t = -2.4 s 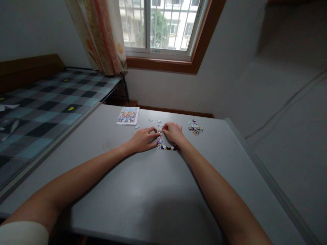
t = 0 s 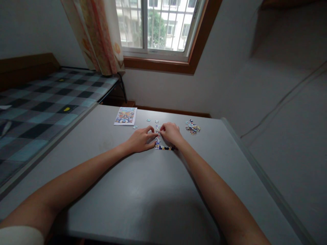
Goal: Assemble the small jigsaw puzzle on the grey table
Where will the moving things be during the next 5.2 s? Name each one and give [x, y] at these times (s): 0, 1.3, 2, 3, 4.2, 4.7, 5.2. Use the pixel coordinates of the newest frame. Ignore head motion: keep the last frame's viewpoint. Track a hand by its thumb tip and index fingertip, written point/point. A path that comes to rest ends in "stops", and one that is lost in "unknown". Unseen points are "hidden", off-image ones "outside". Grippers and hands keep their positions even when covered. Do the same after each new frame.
right hand: [160, 131]/[160, 132] [161, 131]/[160, 132] [161, 130]/[160, 130] [160, 130]/[160, 131] [174, 123]/[170, 122] [174, 127]/[167, 125] [173, 126]/[167, 125]

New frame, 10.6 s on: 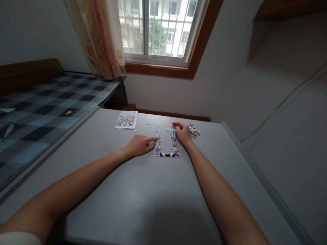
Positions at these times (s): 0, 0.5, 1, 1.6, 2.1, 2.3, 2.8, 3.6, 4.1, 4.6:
light blue puzzle piece: [149, 124] [149, 124] [149, 124] [149, 124] [149, 124] [149, 124] hidden hidden hidden [150, 133]
left hand: [155, 143]/[157, 140] [155, 143]/[157, 140] [155, 143]/[157, 140] [155, 143]/[157, 140] [151, 135]/[152, 126] [152, 136]/[153, 129] [152, 137]/[153, 129] [150, 135]/[147, 135] [150, 134]/[146, 134] [149, 134]/[151, 134]

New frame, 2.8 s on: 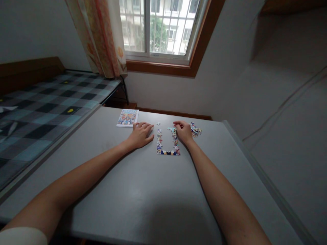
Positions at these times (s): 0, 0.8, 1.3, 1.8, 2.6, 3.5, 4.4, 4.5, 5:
light blue puzzle piece: hidden hidden hidden [152, 132] [151, 127] [159, 127] stops
left hand: [153, 135]/[154, 127] [152, 133]/[148, 133] [151, 132]/[147, 133] [150, 132]/[152, 133] [150, 129]/[147, 116] [157, 144]/[161, 140] stops
right hand: [178, 125]/[173, 124] [178, 125]/[173, 124] [177, 125]/[173, 125] [177, 126]/[172, 124] [152, 127]/[153, 128] [161, 128]/[159, 128] [160, 128]/[158, 128] [160, 128]/[158, 128] [162, 125]/[160, 125]

